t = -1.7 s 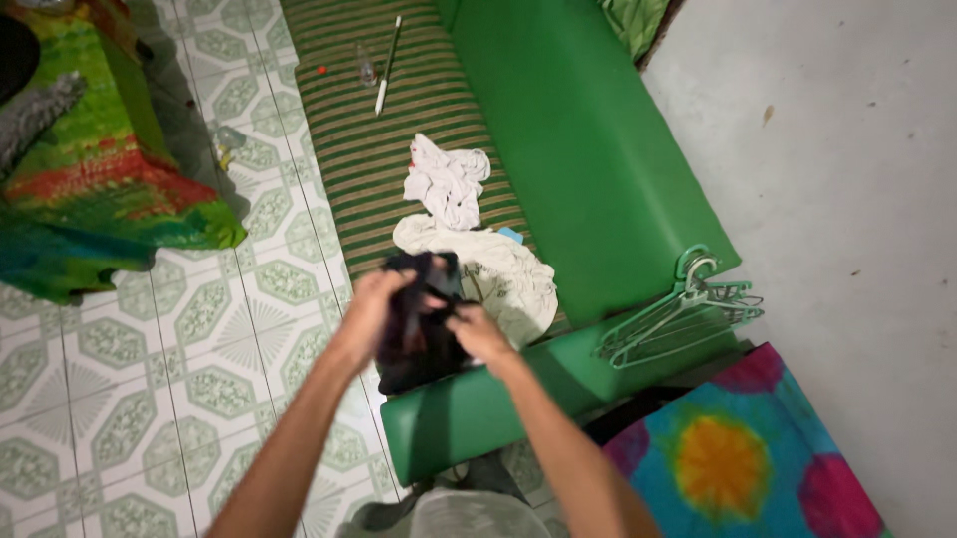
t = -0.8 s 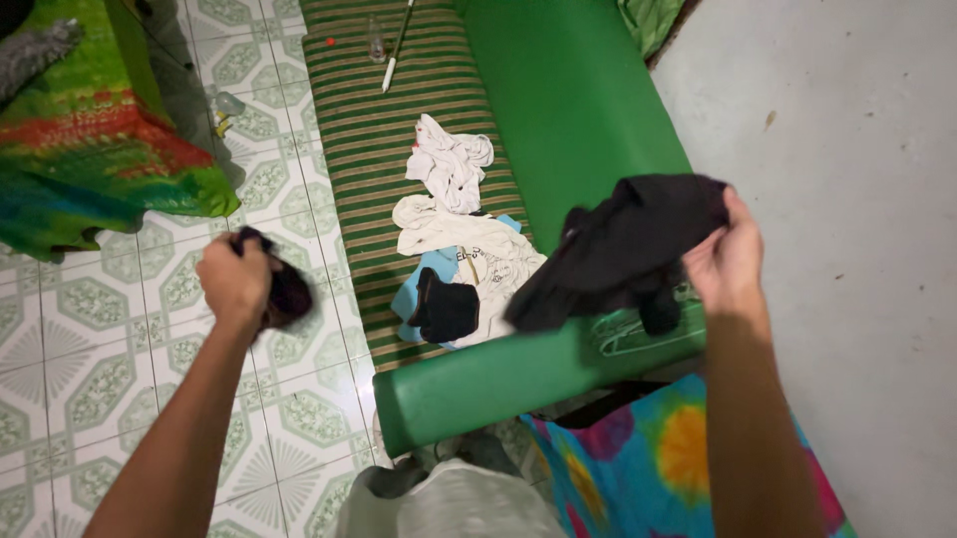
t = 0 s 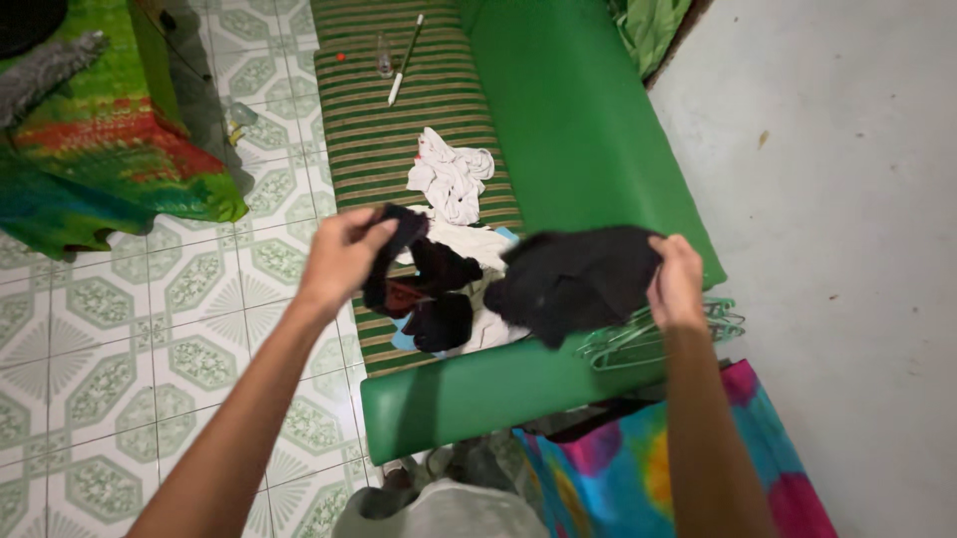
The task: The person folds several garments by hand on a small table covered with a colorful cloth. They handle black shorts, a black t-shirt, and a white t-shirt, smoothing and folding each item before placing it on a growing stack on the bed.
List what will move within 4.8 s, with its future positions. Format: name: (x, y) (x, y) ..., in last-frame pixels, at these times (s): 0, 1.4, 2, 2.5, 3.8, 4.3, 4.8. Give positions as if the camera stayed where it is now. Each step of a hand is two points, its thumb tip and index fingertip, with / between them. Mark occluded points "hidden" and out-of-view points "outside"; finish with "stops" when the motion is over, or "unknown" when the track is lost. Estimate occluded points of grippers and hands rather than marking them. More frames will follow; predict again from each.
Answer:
black briefs with red and gray waistband: (407, 266) (590, 423) outside outside outside outside outside
black shorts: (576, 281) (557, 255) stops
left hand: (392, 222)/(397, 219) (578, 347)/(592, 282) outside outside outside outside outside
right hand: (653, 241)/(670, 255) (704, 366)/(715, 359) outside outside outside outside outside

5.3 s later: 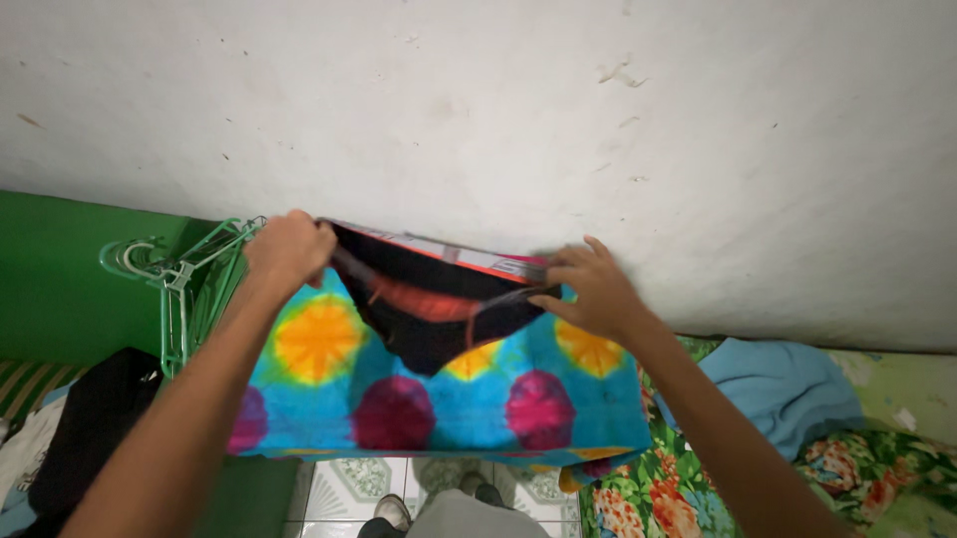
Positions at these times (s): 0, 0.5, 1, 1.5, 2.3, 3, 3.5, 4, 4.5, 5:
black briefs with red and gray waistband: (434, 299) (462, 266) (493, 292) (445, 283) (446, 287) (490, 332) (456, 297) (465, 300) (448, 306) (434, 311)
left hand: (322, 227)/(314, 258) (334, 209)/(356, 209) (388, 213)/(386, 205) (485, 224)/(488, 239) (425, 207)/(438, 221) (392, 393)/(376, 370) (384, 355)/(350, 324) (374, 341)/(368, 345) (391, 359)/(391, 298) (364, 333)/(348, 326)
right hand: (535, 303)/(550, 285) (580, 261)/(591, 265) (615, 283)/(627, 298) (488, 256)/(496, 216) (517, 273)/(515, 268) (571, 265)/(554, 277) (519, 342)/(543, 316) (526, 353)/(560, 341) (514, 354)/(500, 312) (500, 360)/(514, 329)

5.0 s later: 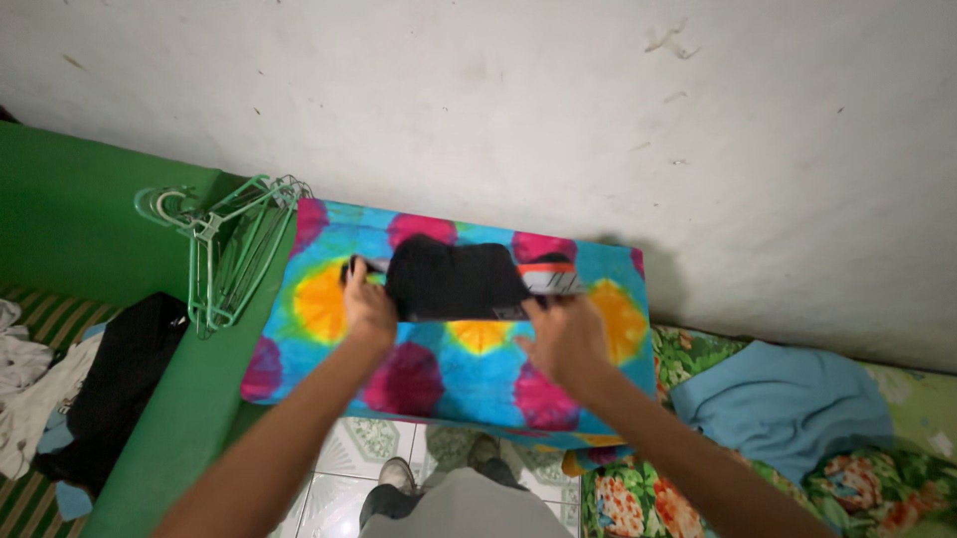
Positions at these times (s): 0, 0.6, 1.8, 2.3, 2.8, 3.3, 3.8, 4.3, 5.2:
black briefs with red and gray waistband: (456, 279) (489, 260) (467, 292) (496, 279) (508, 281) (534, 252) (480, 283) (481, 281) (472, 285)
left hand: (384, 296)/(369, 287) (408, 305)/(400, 272) (410, 360)/(377, 304) (413, 268)/(365, 251) (434, 244)/(421, 197) (456, 303)/(449, 314) (420, 332)/(411, 344) (427, 329)/(419, 339) (402, 325)/(409, 315)
right hand: (522, 336)/(539, 306) (550, 315)/(568, 305) (562, 333)/(570, 310) (611, 284)/(616, 277) (647, 240)/(662, 230) (558, 121)/(557, 110) (541, 326)/(560, 319) (533, 319)/(547, 323) (539, 329)/(535, 329)

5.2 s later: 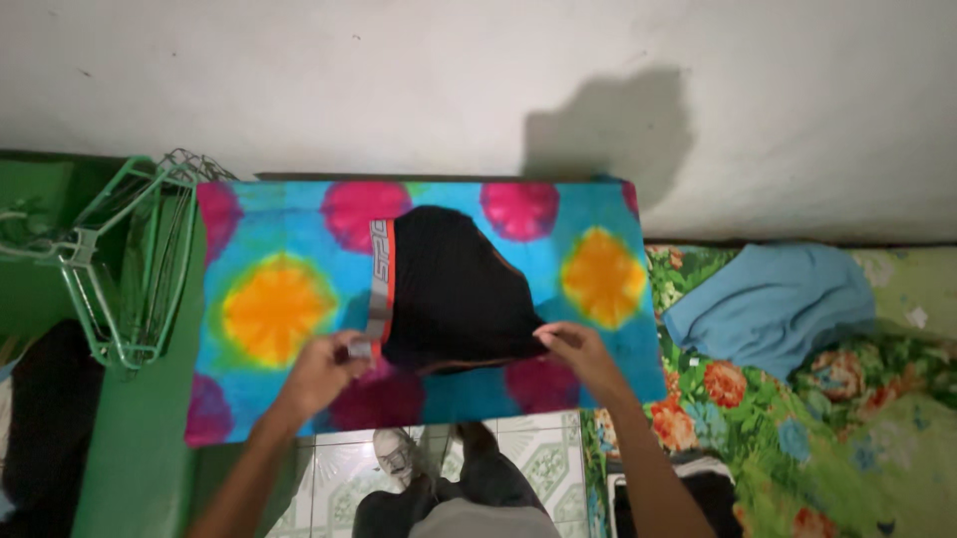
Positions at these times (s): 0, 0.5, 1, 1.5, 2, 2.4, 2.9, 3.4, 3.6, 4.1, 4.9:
black briefs with red and gray waistband: (452, 291) (457, 256) (463, 251) (460, 252) (455, 269) (454, 266) (453, 263) (451, 262) (453, 265) (459, 275) (440, 277)
left hand: (369, 361)/(376, 342) (387, 205)/(369, 211) (405, 236)/(361, 243) (409, 254)/(397, 257) (396, 290)/(360, 272) (381, 231)/(358, 193) (374, 224)/(361, 210) (379, 250)/(376, 231) (377, 260)/(386, 235) (401, 316)/(387, 285) (408, 285)/(407, 264)
right hand: (544, 337)/(538, 335) (550, 261)/(557, 266) (538, 262)/(547, 259) (524, 274)/(528, 271) (529, 280)/(534, 279) (533, 263)/(549, 240) (533, 247)/(540, 243) (525, 259)/(525, 243) (531, 259)/(536, 244) (545, 276)/(544, 264) (463, 261)/(486, 238)

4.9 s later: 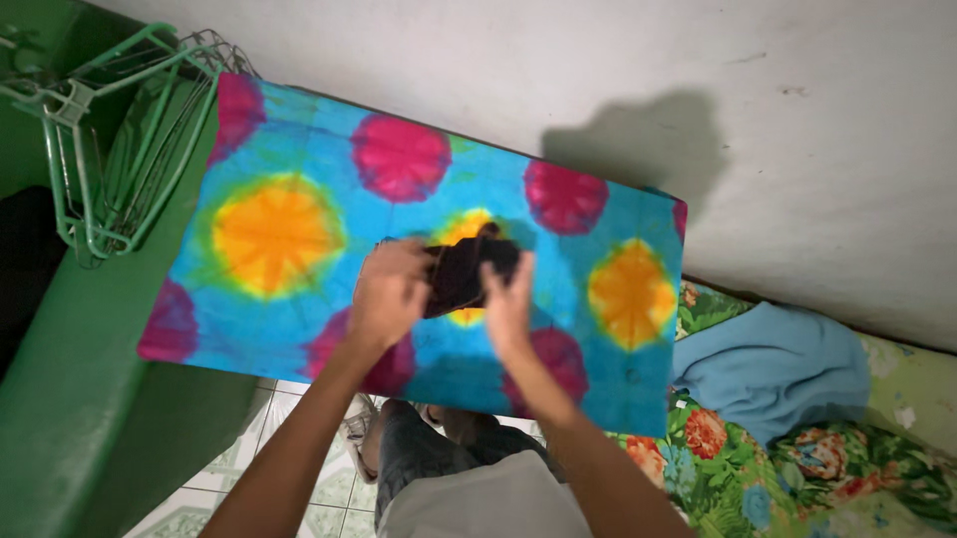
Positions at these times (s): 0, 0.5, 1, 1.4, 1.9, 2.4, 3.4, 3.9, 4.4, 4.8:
black briefs with red and gray waistband: (456, 273) (431, 273) (443, 279) (442, 278) (534, 267) (579, 426) outside outside outside hidden
left hand: (422, 279)/(426, 254) (352, 265)/(366, 270) (372, 279)/(376, 280) (382, 275)/(385, 282) (484, 272)/(490, 260) outside outside outside outside (308, 514)/(339, 463)
right hand: (488, 264)/(519, 244) (373, 316)/(373, 260) (375, 311)/(392, 251) (389, 308)/(396, 255) (627, 301)/(586, 280) outside outside outside outside outside/(669, 518)

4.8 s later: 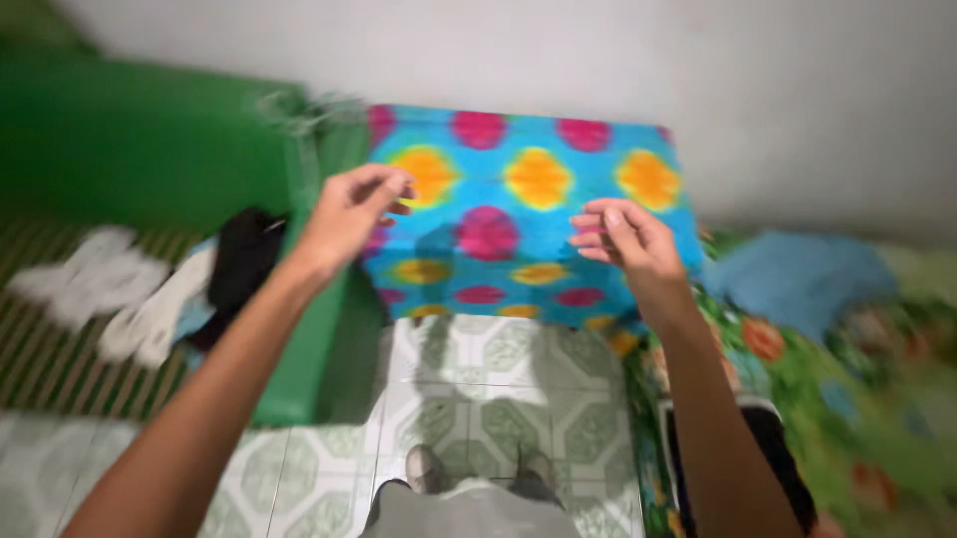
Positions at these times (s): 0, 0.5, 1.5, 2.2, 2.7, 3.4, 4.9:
black shorts: (239, 269) (239, 269) (239, 311) (155, 363) (245, 400) (480, 257) (491, 190)
left hand: (397, 180)/(410, 183) outside outside (73, 353)/(100, 328) (221, 317)/(214, 287) (447, 221)/(421, 183) (510, 66)/(513, 77)
right hand: (614, 213)/(590, 210) (225, 206)/(226, 218) (224, 284)/(227, 289) (164, 275)/(158, 283) (228, 292)/(229, 275) (532, 134)/(523, 154) (501, 137)/(491, 120)

